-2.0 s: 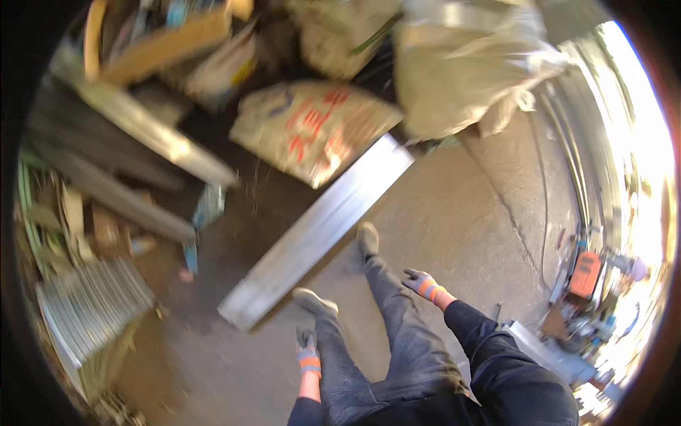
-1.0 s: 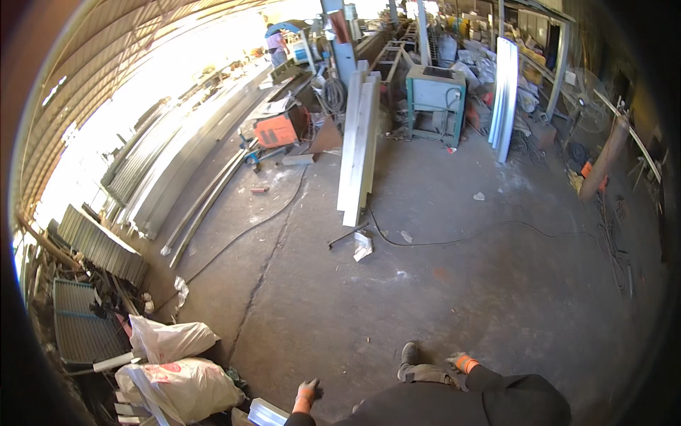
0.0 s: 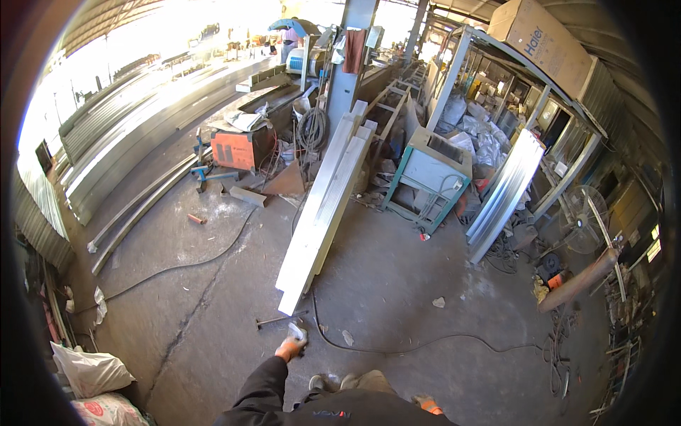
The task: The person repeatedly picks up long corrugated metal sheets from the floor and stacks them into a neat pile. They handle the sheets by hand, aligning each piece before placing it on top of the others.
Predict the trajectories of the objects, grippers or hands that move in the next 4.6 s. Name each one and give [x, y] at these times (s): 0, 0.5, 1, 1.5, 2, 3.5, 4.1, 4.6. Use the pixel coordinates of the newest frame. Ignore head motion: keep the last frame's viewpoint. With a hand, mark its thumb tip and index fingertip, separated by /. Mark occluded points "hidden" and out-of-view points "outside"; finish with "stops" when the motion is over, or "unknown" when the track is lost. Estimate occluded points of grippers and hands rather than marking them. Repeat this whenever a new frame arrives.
ribbed silver square metal tube: [310, 211] [310, 211] [310, 211] [310, 211] [345, 129] [251, 208] [176, 201] [160, 274]
ribbed silver square metal tube: [317, 236] [317, 236] [317, 236] [317, 236] [349, 150] [327, 144] [254, 135] [245, 155]
left hand: [308, 340]/[304, 346] [314, 300]/[307, 302] [318, 245]/[318, 239] [342, 160]/[333, 164] [357, 120]/[353, 116] [200, 192]/[186, 199] [155, 204]/[142, 212] [114, 287]/[113, 309]
right hand: [412, 396]/[413, 394] [394, 325]/[393, 324] [378, 208]/[380, 211] [366, 137]/[370, 136] [358, 142]/[361, 138] [333, 114]/[332, 94] [262, 119]/[267, 95] [242, 134]/[258, 115]

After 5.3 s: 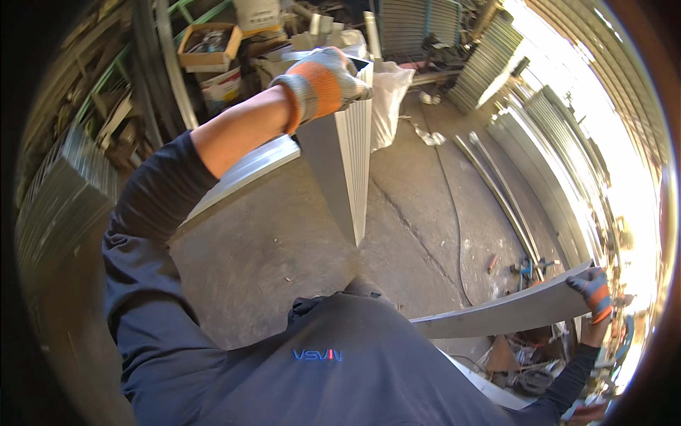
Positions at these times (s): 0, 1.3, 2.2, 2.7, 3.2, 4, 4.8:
ribbed silver square metal tube: [343, 154] [249, 97] [213, 183] [222, 205] [226, 213] [234, 213] [235, 191]
ribbed silver square metal tube: [511, 312] [395, 110] [334, 123] [287, 104] [272, 116] [273, 137] [225, 71]
left hand: [374, 98]/[354, 92] [224, 34]/[218, 41] [144, 194]/[146, 196] [154, 224]/[156, 228] [160, 234]/[164, 240] [166, 235]/[166, 236] [179, 208]/[178, 210]
right hand: [574, 283]/[579, 280] [429, 78]/[441, 83] [419, 63]/[430, 68] [309, 13]/[316, 20] [254, 21]/[265, 24] [218, 36]/[243, 31] [224, 36]/[229, 33]

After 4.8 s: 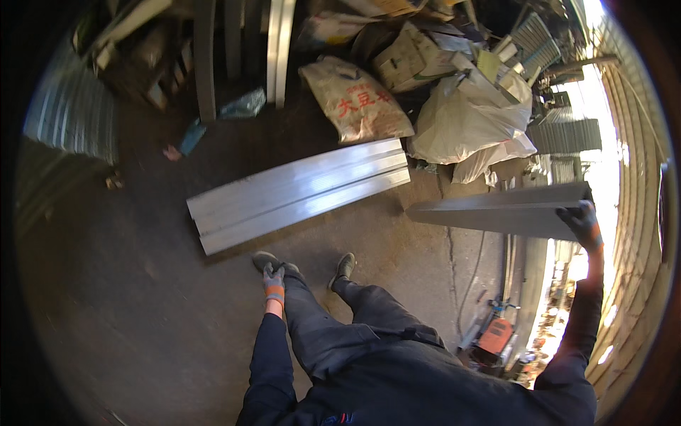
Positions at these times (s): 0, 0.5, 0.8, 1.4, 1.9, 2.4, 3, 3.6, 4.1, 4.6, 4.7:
ribbed silver square metal tube: [505, 212] [558, 284] [584, 262] [607, 274] [538, 206] [379, 187] [342, 158] [325, 162] [325, 163] [316, 164] [316, 165]
left hand: [281, 268]/[269, 260] [398, 277]/[378, 249] [435, 285]/[424, 249] [455, 290]/[474, 222] [451, 246]/[462, 194] [371, 208]/[362, 180] [325, 169]/[333, 146] [314, 172]/[317, 150] [310, 173]/[315, 154] [312, 167]/[316, 152] [312, 167]/[316, 152]
right hand: [563, 214]/[565, 213] [550, 311]/[552, 307] [585, 276]/[588, 273] unknown

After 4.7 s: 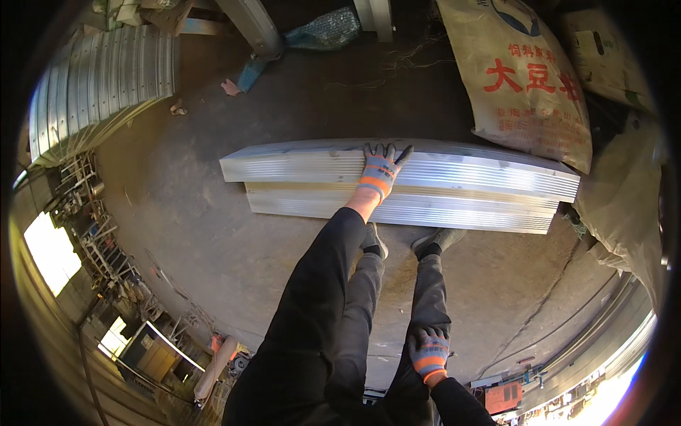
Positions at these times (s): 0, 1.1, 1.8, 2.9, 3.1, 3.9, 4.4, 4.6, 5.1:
ribbed silver square metal tube: [401, 167] [424, 168] [436, 166] [433, 169] [486, 176] stops
left hand: [392, 170]/[410, 146] [407, 187]/[423, 148] [420, 180]/[445, 148] [427, 176]/[446, 150] [436, 202]/[449, 175] [353, 304]/[340, 285] [392, 351]/[381, 340] [381, 367]/[384, 351] [336, 407]/[340, 400]
right hand: [412, 340]/[419, 331] [406, 339]/[414, 333] [409, 339]/[415, 335] [410, 341]/[416, 333] [411, 341]/[418, 332] [438, 351]/[448, 337] [341, 394]/[345, 388] [299, 366]/[298, 361] [277, 368]/[280, 362]

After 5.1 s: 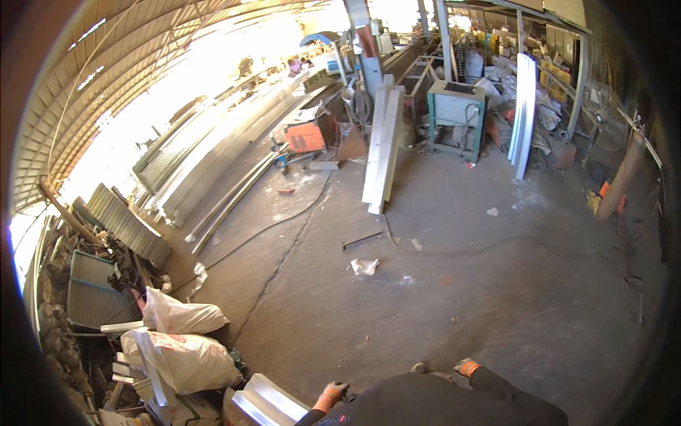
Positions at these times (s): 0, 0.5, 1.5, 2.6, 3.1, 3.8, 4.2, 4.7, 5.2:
ribbed silver square metal tube: [384, 158] [384, 158] [384, 158] [384, 158] [388, 95] [372, 85] [366, 82] [389, 107] [398, 127]
left hand: [350, 384]/[348, 386] [382, 325]/[379, 331] [413, 183]/[405, 187] [380, 123]/[375, 127] [386, 100]/[377, 105] [379, 87]/[368, 83] [373, 86]/[364, 84] [397, 106]/[393, 105] [401, 123]/[420, 119]
right hand: [452, 370]/[453, 366] [470, 324]/[469, 326] [477, 213]/[476, 216] [398, 90]/[399, 89] [391, 89]/[394, 90] [374, 67]/[371, 65] [375, 78]/[363, 81] [392, 105]/[381, 110] [395, 143]/[395, 148]

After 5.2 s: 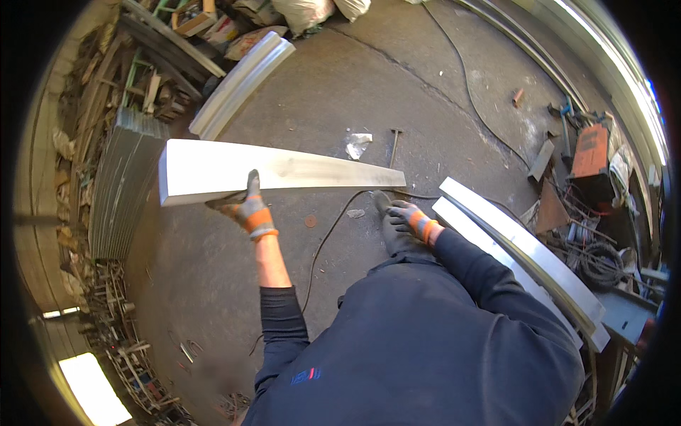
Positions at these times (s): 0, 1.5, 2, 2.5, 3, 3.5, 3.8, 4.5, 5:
ribbed silver square metal tube: [277, 170] [270, 123] [248, 110] [246, 109] [260, 115] [265, 110] [266, 107] [265, 117] [263, 120]
left hand: [256, 171]/[205, 191] [143, 113]/[144, 113] [153, 126]/[155, 131] [162, 117]/[165, 120] [181, 130]/[186, 131] [191, 134]/[194, 136] [192, 131]/[196, 134] [192, 141]/[192, 141] [184, 136]/[190, 141]
right hand: [391, 210]/[386, 208] [260, 50]/[256, 56] [223, 62]/[227, 65] [225, 65]/[228, 68] [218, 82]/[223, 84] [203, 99]/[207, 96] [200, 99]/[206, 98] [229, 79]/[241, 82] [231, 79]/[233, 84]

